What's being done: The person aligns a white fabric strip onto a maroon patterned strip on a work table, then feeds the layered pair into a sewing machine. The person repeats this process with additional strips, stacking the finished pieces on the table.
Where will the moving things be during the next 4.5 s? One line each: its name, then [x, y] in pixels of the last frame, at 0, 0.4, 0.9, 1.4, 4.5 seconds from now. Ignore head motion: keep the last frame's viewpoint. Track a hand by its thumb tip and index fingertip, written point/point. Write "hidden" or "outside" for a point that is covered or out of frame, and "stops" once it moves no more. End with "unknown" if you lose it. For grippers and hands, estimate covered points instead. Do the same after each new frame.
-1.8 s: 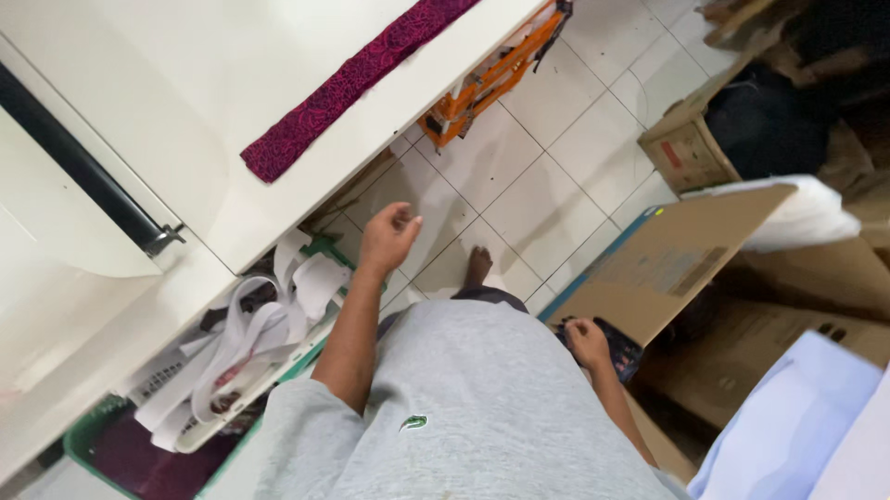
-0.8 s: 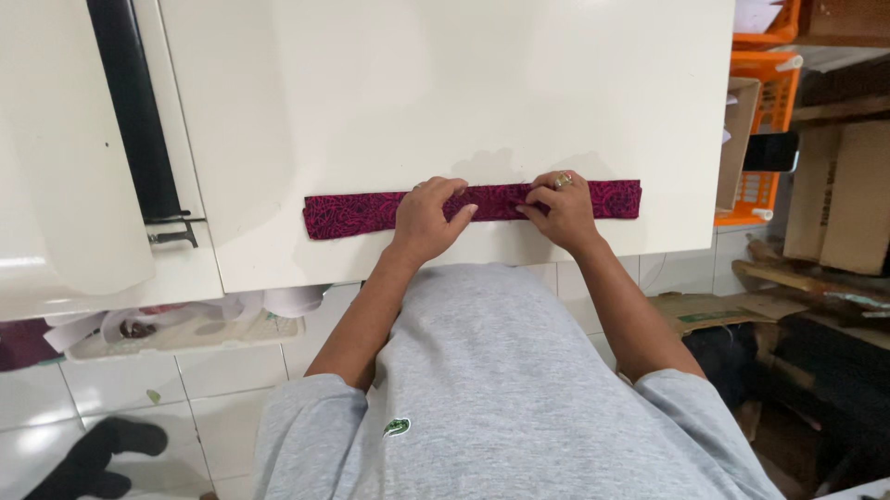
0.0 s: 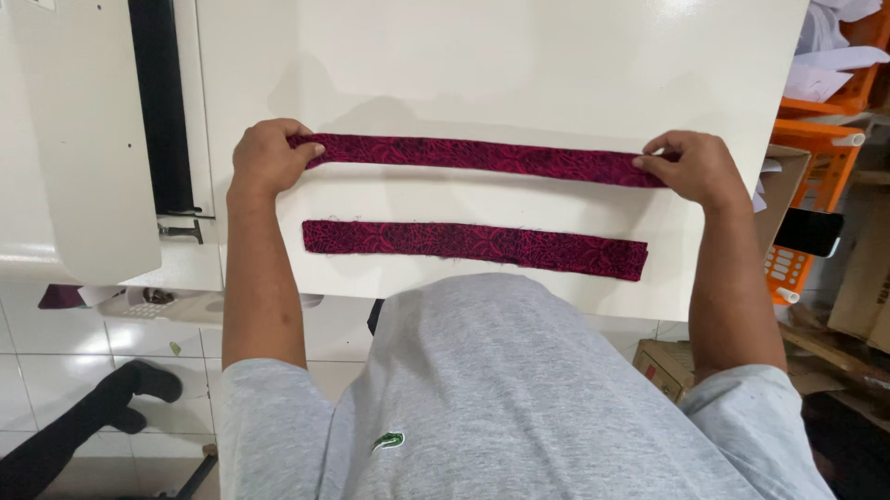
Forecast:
maroon patterned fabric strip: [476, 154] [479, 125] stops
left hand: [323, 154]/[313, 148] [388, 147]/[331, 109] [336, 152]/[279, 135] [256, 323]/[258, 325] [287, 316]/[271, 332]
right hand: [639, 165]/[651, 156] [588, 167]/[623, 129] [604, 165]/[639, 130] [613, 155]/[634, 132] unknown

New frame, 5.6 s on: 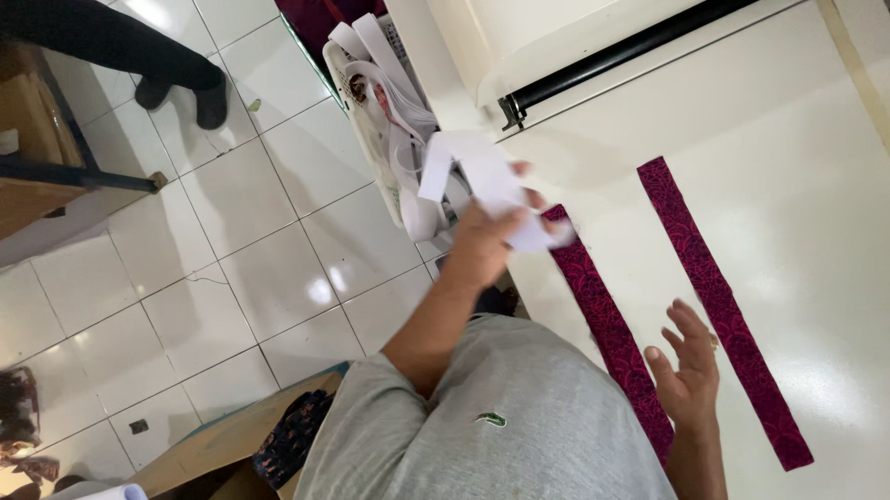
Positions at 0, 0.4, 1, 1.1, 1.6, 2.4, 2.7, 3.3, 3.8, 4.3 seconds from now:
white fabric strip: [480, 164] [614, 256] [743, 318] [743, 322] [739, 316] [736, 318] [736, 319] [728, 300] [730, 293] [712, 283]
left hand: [514, 216]/[512, 177] [615, 228]/[635, 232] [662, 176]/[652, 172] [663, 179]/[648, 172] [649, 171]/[637, 163] [638, 176]/[631, 157] [652, 213]/[663, 191] [674, 219]/[660, 175] [669, 218]/[658, 168] [666, 213]/[657, 161]
right hand: [649, 342]/[676, 310] [666, 385]/[664, 385] [799, 452]/[785, 457] [796, 451]/[780, 462] [791, 444]/[785, 453] [787, 446]/[783, 455] [786, 446]/[782, 454] [772, 434]/[787, 444] [771, 425]/[779, 434] [780, 440]/[784, 451]

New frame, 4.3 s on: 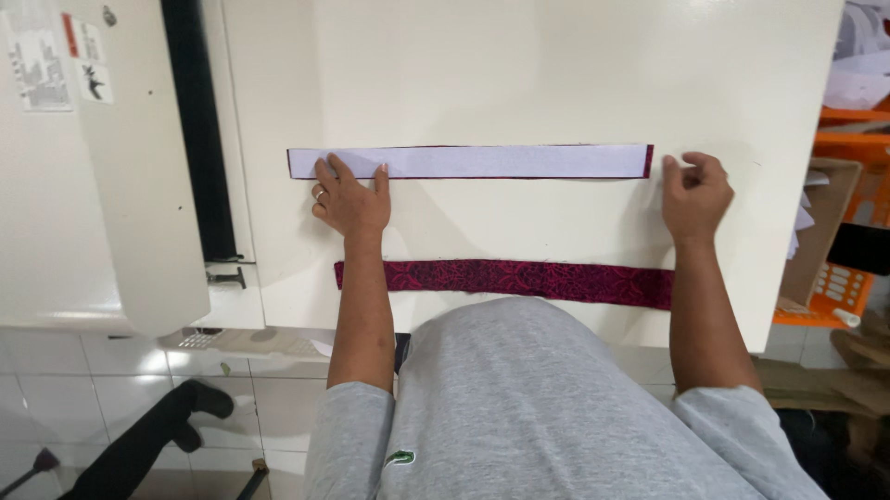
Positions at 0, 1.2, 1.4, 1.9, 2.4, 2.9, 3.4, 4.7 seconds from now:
maroon patterned fabric strip: [470, 162] [355, 148] [353, 149] [311, 142] stops
maroon patterned fabric strip: [508, 276] [508, 276] [508, 276] [508, 276] [507, 274] [494, 283] [453, 234] [506, 156]
white fabric strip: [469, 161] [358, 147] [354, 147] [309, 139] stops
left hand: [384, 170]/[328, 157] [269, 139]/[221, 150] [292, 139]/[237, 144] [365, 237]/[325, 228] [354, 278]/[340, 285] [346, 292]/[345, 287] [282, 253]/[290, 251] [325, 344]/[330, 360]
right hand: [668, 161]/[683, 160] [679, 183]/[690, 177] [677, 182]/[688, 174] [669, 178]/[682, 176] [670, 175]/[681, 173] [620, 191]/[630, 181] [589, 267]/[596, 261] [706, 174]/[731, 165]

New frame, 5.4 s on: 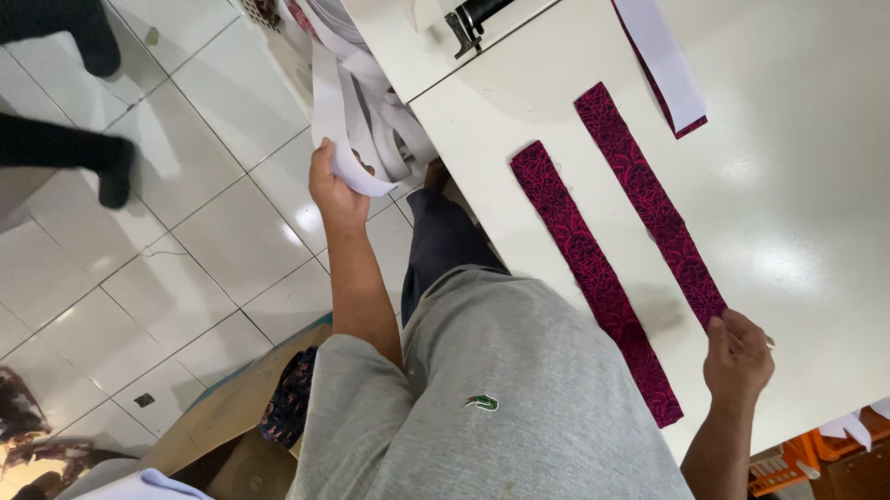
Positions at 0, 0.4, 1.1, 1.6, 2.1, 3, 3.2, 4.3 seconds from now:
maroon patterned fabric strip: [659, 214] [680, 249] [680, 249] [680, 249] [680, 249] [680, 249] [680, 249] [681, 257]
white fabric strip: [328, 104] [558, 173] [674, 236] [674, 250] stops
left hand: [328, 144]/[338, 143] [627, 263]/[656, 247] [628, 126]/[618, 121] [604, 110]/[593, 100] [604, 110]/[588, 102] [596, 115]/[584, 95] [597, 112]/[601, 98] [627, 170]/[610, 108]
right hand: [715, 322]/[726, 318] [620, 317]/[627, 286] [741, 359]/[731, 359] [743, 362]/[735, 366] [736, 369]/[724, 383] [739, 364]/[727, 378] [737, 365]/[726, 377] [741, 368]/[745, 373]

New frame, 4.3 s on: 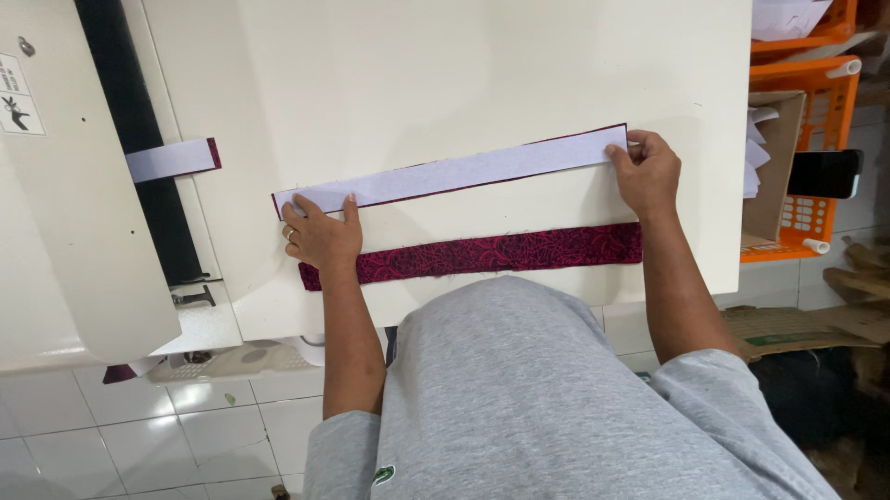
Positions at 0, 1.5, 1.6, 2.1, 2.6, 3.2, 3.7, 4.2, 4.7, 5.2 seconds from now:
maroon patterned fabric strip: [452, 175] [342, 179] [330, 180] [315, 182] [256, 203] stops
maroon patterned fabric strip: [476, 256] [476, 256] [476, 256] [476, 256] [476, 256] [456, 256] [454, 253] [446, 253] [462, 265] [471, 191]
white fabric strip: [452, 174] [338, 176] [326, 177] [311, 179] [253, 199] stops
left hand: [351, 199]/[293, 199] [253, 186]/[209, 195] [240, 185]/[197, 197] [219, 184]/[178, 199] [310, 210]/[261, 209] [313, 267]/[303, 273] [319, 271]/[308, 272] [311, 270]/[320, 270] [340, 270]/[348, 263] [299, 258]/[307, 237]
right hand: [611, 146]/[626, 139] [657, 160]/[661, 152] [656, 159]/[660, 151] [657, 159]/[662, 151] [648, 156]/[656, 153] unknown

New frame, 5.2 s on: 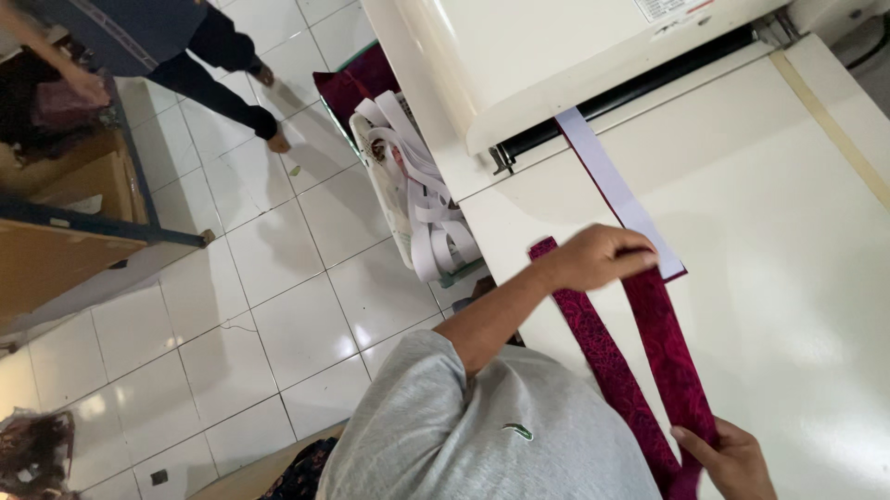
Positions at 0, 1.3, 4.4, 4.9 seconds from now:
maroon patterned fabric strip: [676, 372] [666, 354] [630, 312] [630, 312]
left hand: [653, 264]/[657, 261] [546, 255]/[539, 240] [412, 255]/[421, 256] [408, 241]/[416, 238]
right hand: [677, 429]/[678, 426] [777, 497]/outside unknown

